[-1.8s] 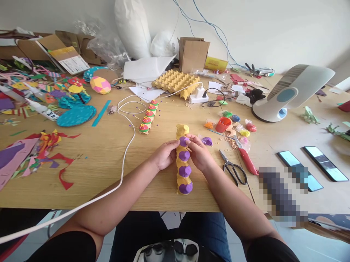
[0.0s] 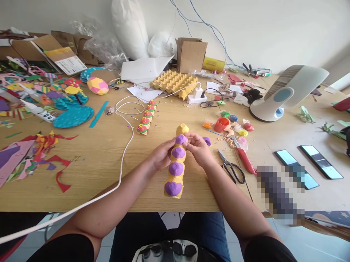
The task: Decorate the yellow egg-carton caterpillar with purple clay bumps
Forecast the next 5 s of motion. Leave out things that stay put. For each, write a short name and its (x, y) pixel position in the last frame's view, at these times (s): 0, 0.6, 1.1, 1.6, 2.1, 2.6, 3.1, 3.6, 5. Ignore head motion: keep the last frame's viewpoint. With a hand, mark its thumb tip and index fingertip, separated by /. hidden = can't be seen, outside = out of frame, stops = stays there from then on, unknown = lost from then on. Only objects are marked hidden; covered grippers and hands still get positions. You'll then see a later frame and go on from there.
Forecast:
yellow egg-carton caterpillar with purple bumps: (177, 160) (178, 160) (178, 160) (177, 160) (180, 161) (178, 160) (185, 161) (186, 161) (177, 161)
left hand: (178, 138)/(182, 141) (177, 139)/(181, 141) (178, 138)/(182, 140) (177, 138)/(182, 140) (178, 139)/(183, 140) (177, 138)/(183, 141) (182, 145)/(182, 146) (180, 145)/(183, 145) (177, 140)/(182, 143)

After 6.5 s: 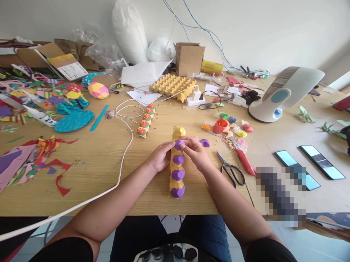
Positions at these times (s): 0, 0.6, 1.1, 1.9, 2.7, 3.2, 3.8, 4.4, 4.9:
small plastic bag of purple clay: (205, 143) (205, 143) (205, 143) (205, 143) (200, 141) (187, 145) (182, 147) stops
left hand: (175, 142)/(180, 144) (176, 143)/(181, 145) (176, 143)/(181, 145) (169, 143)/(171, 143) (168, 142)/(171, 136) (172, 141)/(174, 136) (179, 145)/(180, 143) stops
right hand: (180, 145)/(180, 139) (185, 141)/(183, 139) (182, 145)/(179, 141) (189, 146)/(182, 142) (199, 140)/(196, 131) (181, 145)/(184, 130) (184, 149)/(178, 133) (183, 147)/(180, 133) (181, 149)/(182, 133)

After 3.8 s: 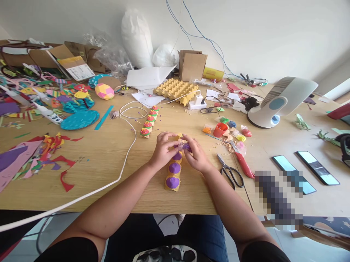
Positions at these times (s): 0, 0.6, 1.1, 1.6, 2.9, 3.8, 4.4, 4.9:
right hand: (186, 150)/(181, 135) (185, 148)/(182, 135) (183, 150)/(185, 135) (180, 148)/(180, 138) (188, 144)/(186, 140) (187, 145)/(191, 145) (186, 145)/(188, 147) (182, 147)/(186, 145)

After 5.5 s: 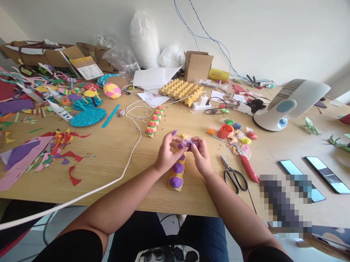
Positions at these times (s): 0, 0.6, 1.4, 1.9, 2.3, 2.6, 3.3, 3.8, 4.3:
small plastic bag of purple clay: (191, 144) (189, 146) (190, 145) (192, 146) (193, 148) (192, 149) (215, 140) stops
small piece of purple clay: (175, 133) (176, 136) (178, 139) (176, 137) (180, 139) (179, 139) (183, 142) (187, 144) (188, 146)
left hand: (187, 150)/(176, 131) (183, 147)/(178, 135) (183, 148)/(179, 137) (183, 146)/(177, 136) (185, 149)/(182, 137) (185, 148)/(181, 138) unknown
right hand: (192, 144)/(192, 141) (185, 149)/(187, 138) (188, 147)/(189, 139) (188, 147)/(187, 141) (188, 145)/(188, 149) (187, 147)/(187, 150) (188, 146)/(190, 134) (190, 146)/(185, 143) (189, 145)/(189, 145)

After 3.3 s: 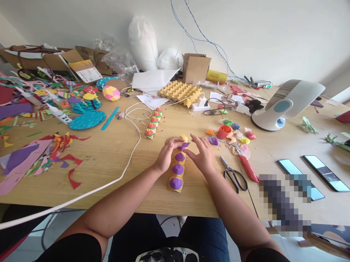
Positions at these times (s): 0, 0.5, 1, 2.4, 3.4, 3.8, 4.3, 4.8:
small piece of purple clay: (183, 143) (186, 145) (187, 147) (185, 147) (185, 149) (185, 146) (191, 141) hidden
right hand: (187, 147)/(189, 135) (189, 147)/(184, 144) (189, 146)/(188, 146) (188, 145)/(188, 157) (188, 146)/(187, 150) (187, 145)/(188, 155) (192, 141)/(190, 145) (185, 137)/(185, 140)

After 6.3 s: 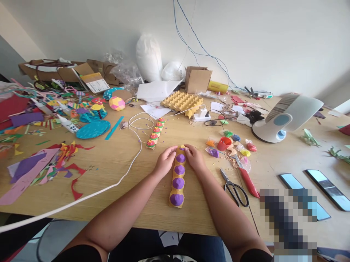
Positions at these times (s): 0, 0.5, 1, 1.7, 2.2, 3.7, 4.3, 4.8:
yellow egg-carton caterpillar with purple bumps: (179, 175) (180, 179) (181, 183) (182, 182) (179, 184) (176, 183) stops
right hand: (185, 148)/(182, 146) (184, 149)/(183, 146) (183, 151)/(183, 148) (182, 151)/(183, 149) (185, 150)/(183, 149) (183, 153)/(183, 149) stops

